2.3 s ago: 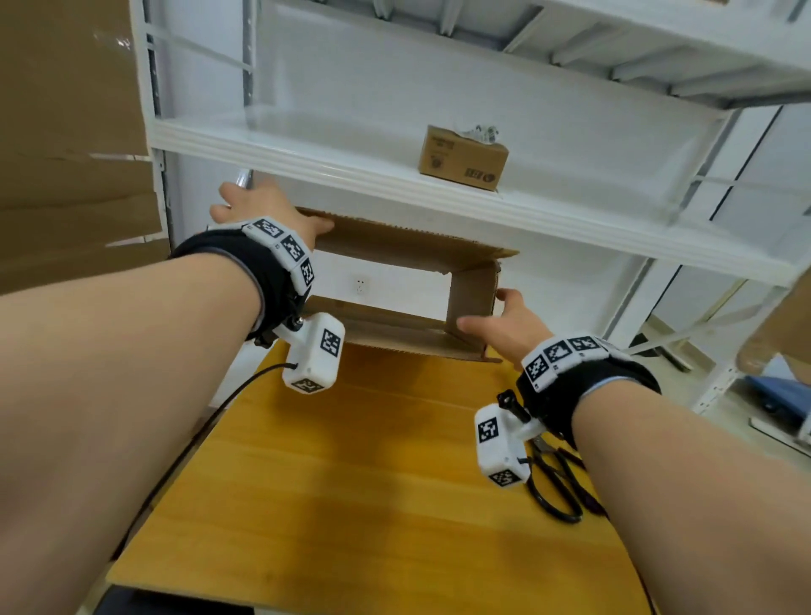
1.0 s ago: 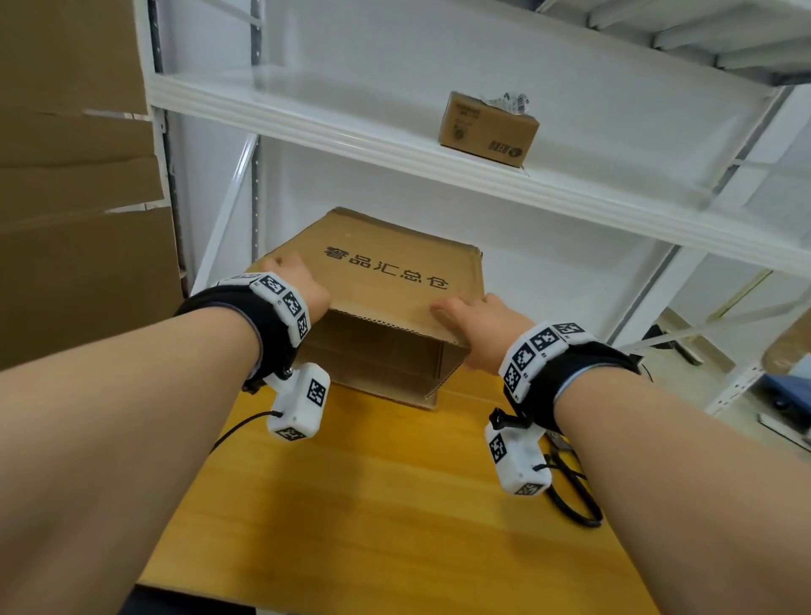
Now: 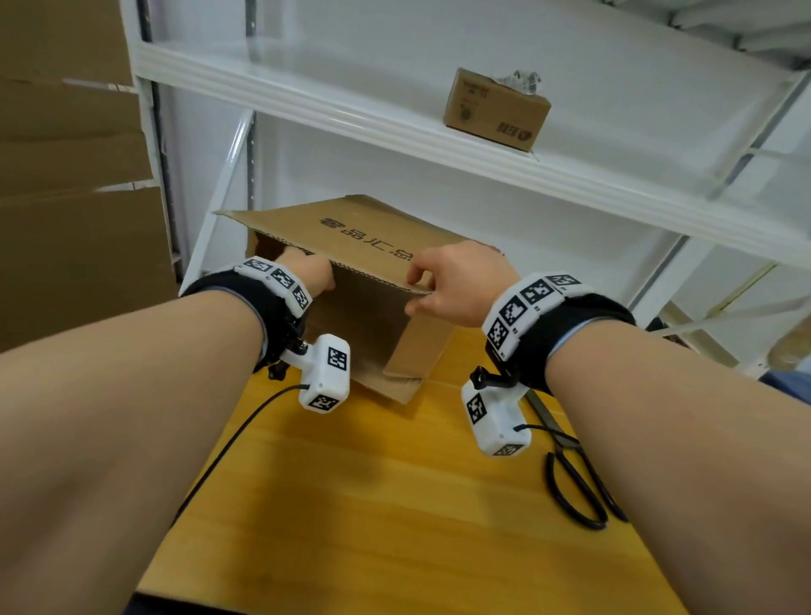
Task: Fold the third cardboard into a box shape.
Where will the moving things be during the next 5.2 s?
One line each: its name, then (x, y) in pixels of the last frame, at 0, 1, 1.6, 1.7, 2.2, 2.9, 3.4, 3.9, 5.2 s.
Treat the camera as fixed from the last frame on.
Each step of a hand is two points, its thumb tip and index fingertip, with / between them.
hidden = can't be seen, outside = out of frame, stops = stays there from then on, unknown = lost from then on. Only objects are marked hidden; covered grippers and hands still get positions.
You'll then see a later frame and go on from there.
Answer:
large printed cardboard box: (370, 285) (336, 253) (344, 268) (340, 265) (328, 265) (335, 281) (335, 278) (335, 278) (391, 251)
left hand: (324, 283)/(301, 274) (364, 274)/(364, 270) (329, 302)/(332, 309) (324, 300)/(328, 305) (310, 303)/(325, 299) (262, 220)/(238, 241) (269, 225)/(246, 241) (283, 252)/(245, 273) outside
right hand: (402, 304)/(412, 283) (358, 268)/(354, 213) (356, 331)/(330, 262) (349, 336)/(326, 261) (307, 266)/(339, 251) (315, 323)/(358, 277) (315, 320)/(356, 281) (341, 318)/(361, 266) (538, 138)/(524, 160)

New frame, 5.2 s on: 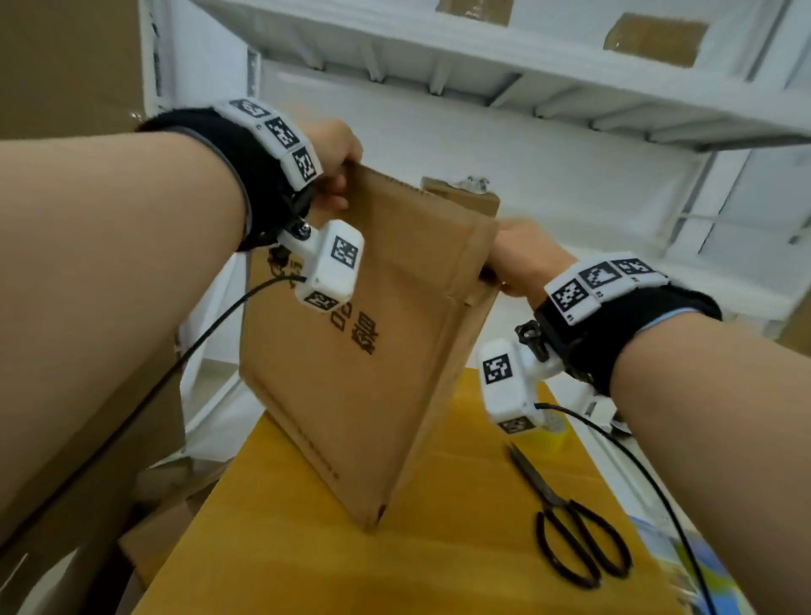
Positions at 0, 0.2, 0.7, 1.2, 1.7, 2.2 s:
large printed cardboard box: (367, 342) (385, 354) (381, 370) (385, 381) (373, 369) (379, 352)
left hand: (352, 156)/(348, 159) (370, 171)/(360, 208) (413, 244)/(413, 240) (403, 244)/(401, 245) (405, 230)/(386, 229) (392, 227)/(376, 253)
right hand: (472, 248)/(459, 269) (468, 256)/(448, 259) (471, 249)/(453, 252) (437, 248)/(448, 257) (439, 285)/(443, 253) (467, 287)/(437, 244)

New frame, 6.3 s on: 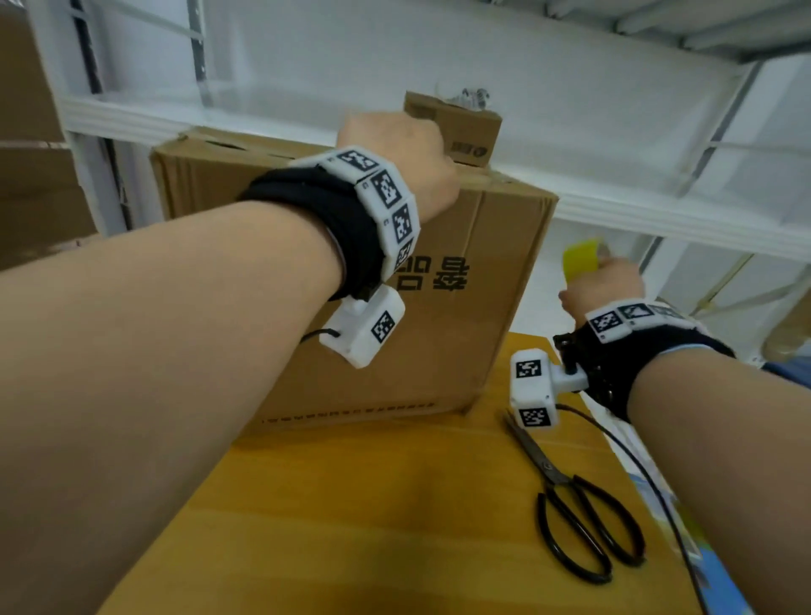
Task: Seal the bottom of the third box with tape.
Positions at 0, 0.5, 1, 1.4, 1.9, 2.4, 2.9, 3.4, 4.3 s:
large printed cardboard box: (380, 292) (360, 277) (359, 198) outside outside outside outside outside outside
yellow tape roll: (584, 261) (469, 86) (422, 136) (438, 129) (439, 132) (469, 144) (461, 145) (437, 125) (366, 121)
left hand: (442, 144)/(417, 174) (424, 154)/(383, 190) (413, 158)/(408, 164) (403, 152)/(399, 145) (365, 131)/(355, 132) (339, 143)/(290, 128) (312, 158)/(254, 130) (318, 144)/(272, 138) (288, 145)/(264, 124)
right hand: (579, 276)/(584, 269) (478, 110)/(474, 92) (426, 159)/(425, 161) (422, 162)/(418, 150) (432, 165)/(420, 155) (457, 167)/(446, 164) (472, 168)/(443, 166) (416, 139)/(407, 141) (338, 127)/(344, 144)

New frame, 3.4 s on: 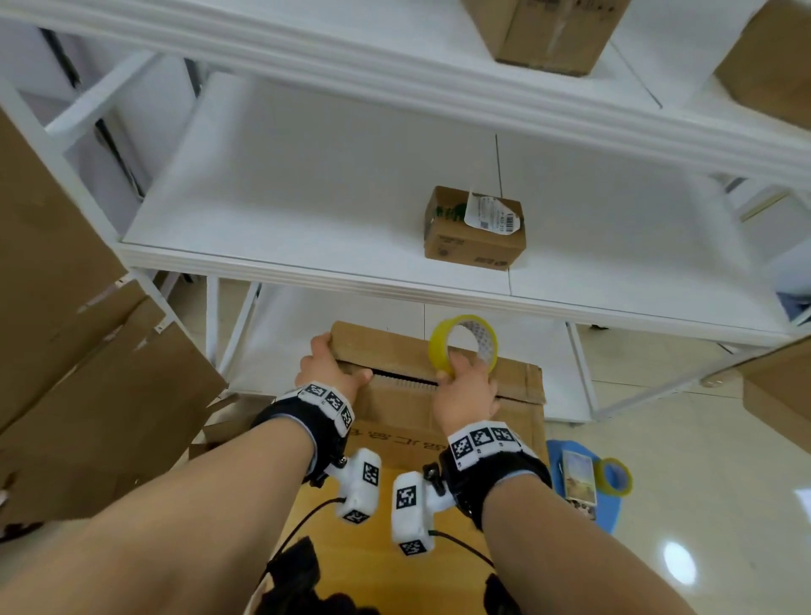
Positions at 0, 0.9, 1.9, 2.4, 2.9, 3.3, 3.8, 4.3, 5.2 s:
large printed cardboard box: (405, 396) (421, 391) (480, 432) stops
yellow tape roll: (463, 347) (405, 344) (399, 350) (395, 355) (402, 353) (397, 335) (398, 346) (400, 350) (388, 362)
left hand: (369, 372)/(327, 338) (346, 376)/(320, 329) (378, 336)/(393, 338) (390, 314)/(373, 340) (407, 350)/(403, 362) (396, 327)/(404, 347) (385, 331)/(397, 352) (399, 350)/(394, 357) (376, 330)/(378, 333)
right hand: (445, 375)/(437, 355) (385, 373)/(388, 363) (386, 391)/(378, 373) (383, 404)/(379, 386) (388, 395)/(382, 375) (389, 360)/(390, 350) (392, 381)/(391, 363) (388, 357)/(388, 363) (375, 377)/(382, 389)

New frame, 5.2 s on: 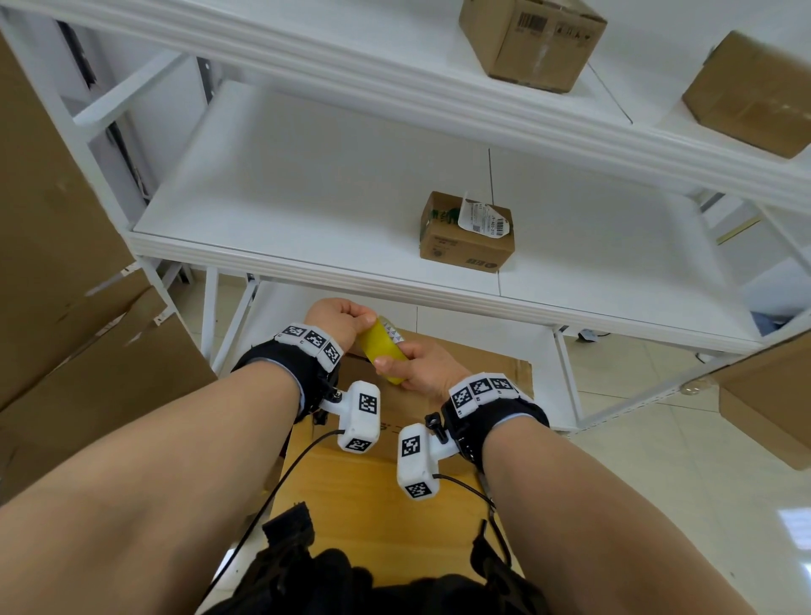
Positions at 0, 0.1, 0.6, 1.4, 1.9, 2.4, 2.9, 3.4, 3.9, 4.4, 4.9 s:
yellow tape roll: (384, 346) (385, 345) (378, 338) (379, 338) (382, 342) (382, 339) (377, 325) (371, 326) (368, 328) (366, 325) (360, 321)
left hand: (374, 316)/(376, 318) (370, 314)/(371, 316) (344, 304)/(350, 312) (341, 319)/(351, 301) (336, 329)/(362, 315) (353, 322)/(358, 314) (348, 318)/(341, 320) (343, 306)/(338, 310) (330, 314)/(327, 311) (315, 317)/(327, 314) (314, 327)/(323, 325)
right hand: (371, 359)/(377, 371) (372, 357)/(377, 368) (374, 349)/(378, 343) (369, 330)/(378, 340) (374, 331)/(381, 335) (380, 314)/(388, 328) (375, 327)/(394, 309) (369, 329)/(379, 337) (364, 321)/(380, 337) (349, 360)/(383, 331) (357, 347)/(380, 305)

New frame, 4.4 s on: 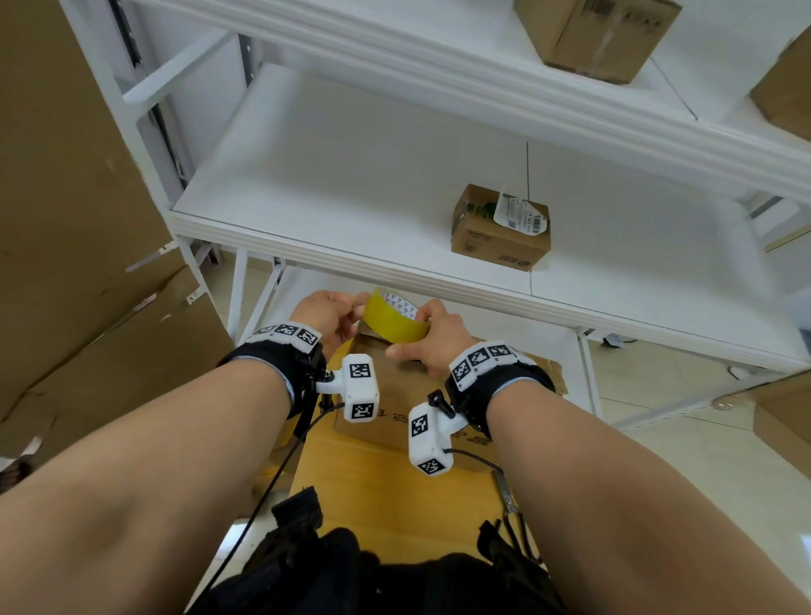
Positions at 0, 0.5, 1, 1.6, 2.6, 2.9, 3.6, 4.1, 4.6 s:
yellow tape roll: (397, 317) (391, 313) (389, 307) (368, 294) (395, 316) (391, 314) (393, 313) (390, 314) (395, 324)
left hand: (347, 306)/(359, 304) (344, 316)/(353, 314) (356, 316)/(361, 321) (354, 298)/(357, 303) (336, 318)/(347, 322) (335, 321)/(348, 325) (343, 313)/(355, 323) (335, 315)/(347, 325) (345, 328)/(346, 333)
right hand: (379, 352)/(413, 325) (387, 339)/(411, 298) (380, 338)/(424, 300) (378, 340)/(406, 296) (406, 314)/(404, 321) (404, 299)/(396, 325) (410, 301)/(395, 328) (388, 316)/(394, 322) (403, 326)/(405, 325)

